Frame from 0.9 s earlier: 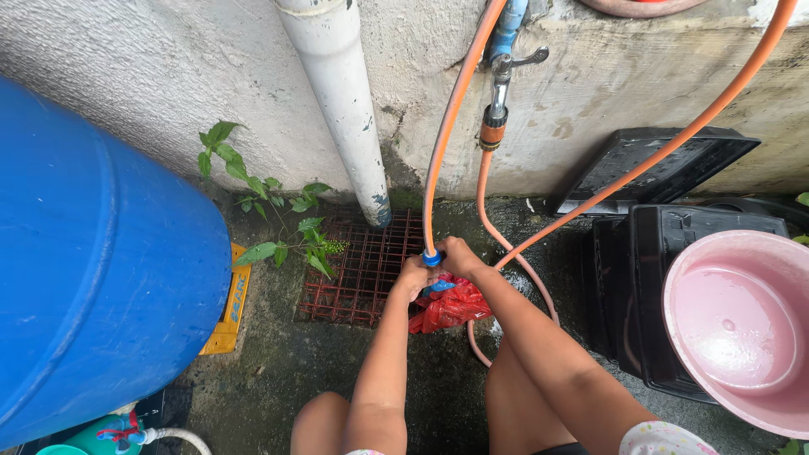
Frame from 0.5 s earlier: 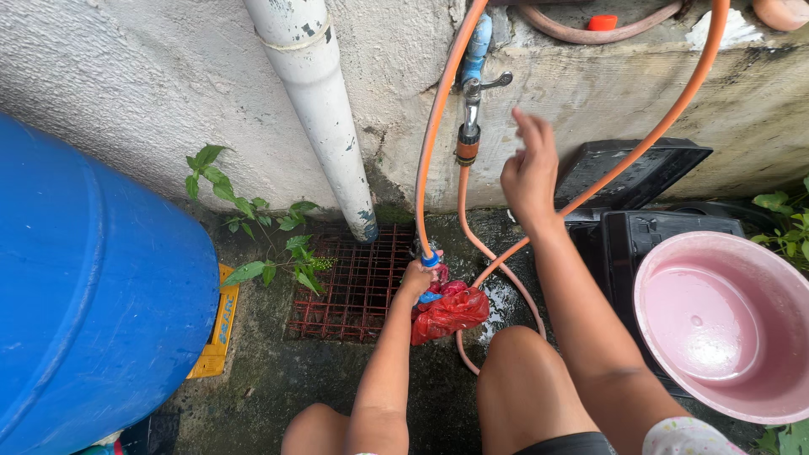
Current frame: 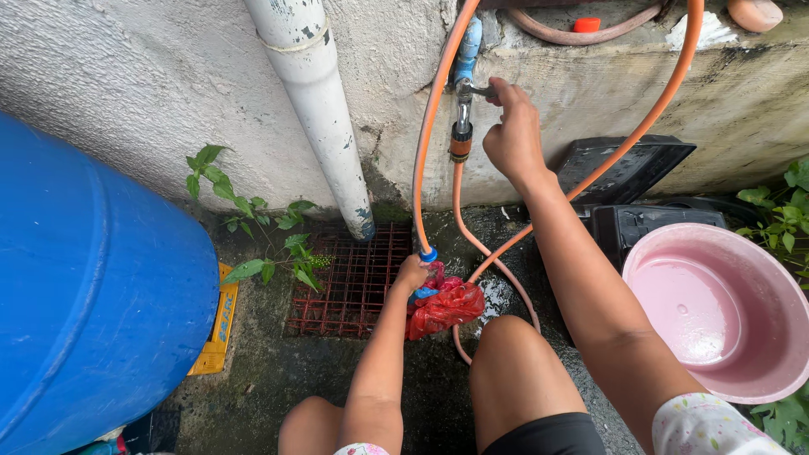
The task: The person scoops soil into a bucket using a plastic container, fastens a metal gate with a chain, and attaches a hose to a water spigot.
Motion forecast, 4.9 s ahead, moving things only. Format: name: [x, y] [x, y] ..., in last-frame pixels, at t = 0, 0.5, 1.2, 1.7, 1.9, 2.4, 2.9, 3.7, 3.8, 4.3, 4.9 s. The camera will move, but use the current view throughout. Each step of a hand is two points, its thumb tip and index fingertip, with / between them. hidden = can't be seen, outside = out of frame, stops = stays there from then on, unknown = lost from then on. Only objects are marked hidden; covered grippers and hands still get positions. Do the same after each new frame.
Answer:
red plastic bag bundle with green and blue parts: [445, 305] [434, 307] [430, 301] [433, 293] [425, 306] [431, 303] [432, 305] [436, 305] [437, 304] [438, 306] [445, 292]
orange garden hose with blue connector: [496, 255] [510, 235] stops
metal spigot lever handle: [480, 90] [452, 91] stops
left hand: [424, 270]/[430, 263] [423, 271]/[427, 263] [422, 277]/[419, 262] [424, 266]/[423, 252] [421, 271]/[421, 258] [408, 277]/[405, 260] [412, 298]/[407, 279] [407, 293]/[408, 277] [412, 286]/[410, 272] [404, 298]/[407, 278] [430, 304]/[430, 287]
right hand: [507, 128]/[493, 79] [466, 192]/[466, 147] [434, 270]/[434, 262] [448, 265]/[447, 247] [446, 268]/[445, 252] [460, 263]/[452, 250] [461, 265]/[454, 251] [470, 262]/[464, 243] [471, 263]/[462, 243] [469, 262]/[462, 241] [474, 322]/[463, 295]

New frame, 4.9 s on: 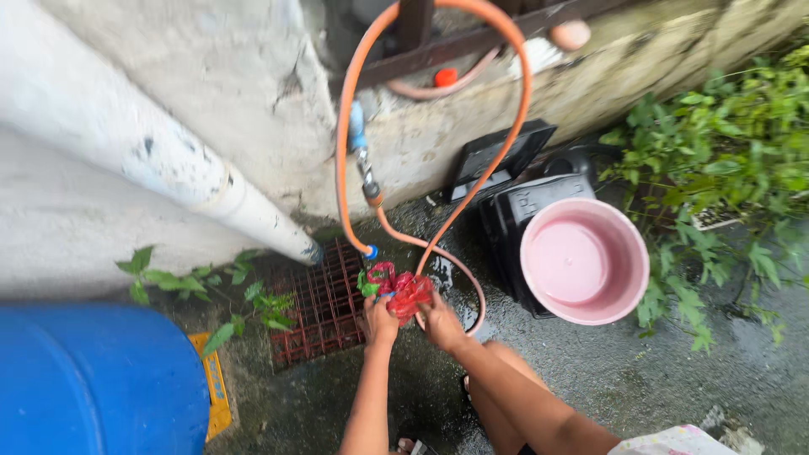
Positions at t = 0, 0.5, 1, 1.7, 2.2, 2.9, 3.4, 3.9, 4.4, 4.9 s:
left hand: [393, 312]/[388, 297] [498, 316]/[505, 296] outside outside outside outside outside outside outside unknown
right hand: [432, 321]/[417, 301] [637, 414]/[633, 363] outside outside outside outside outside outside outside outside

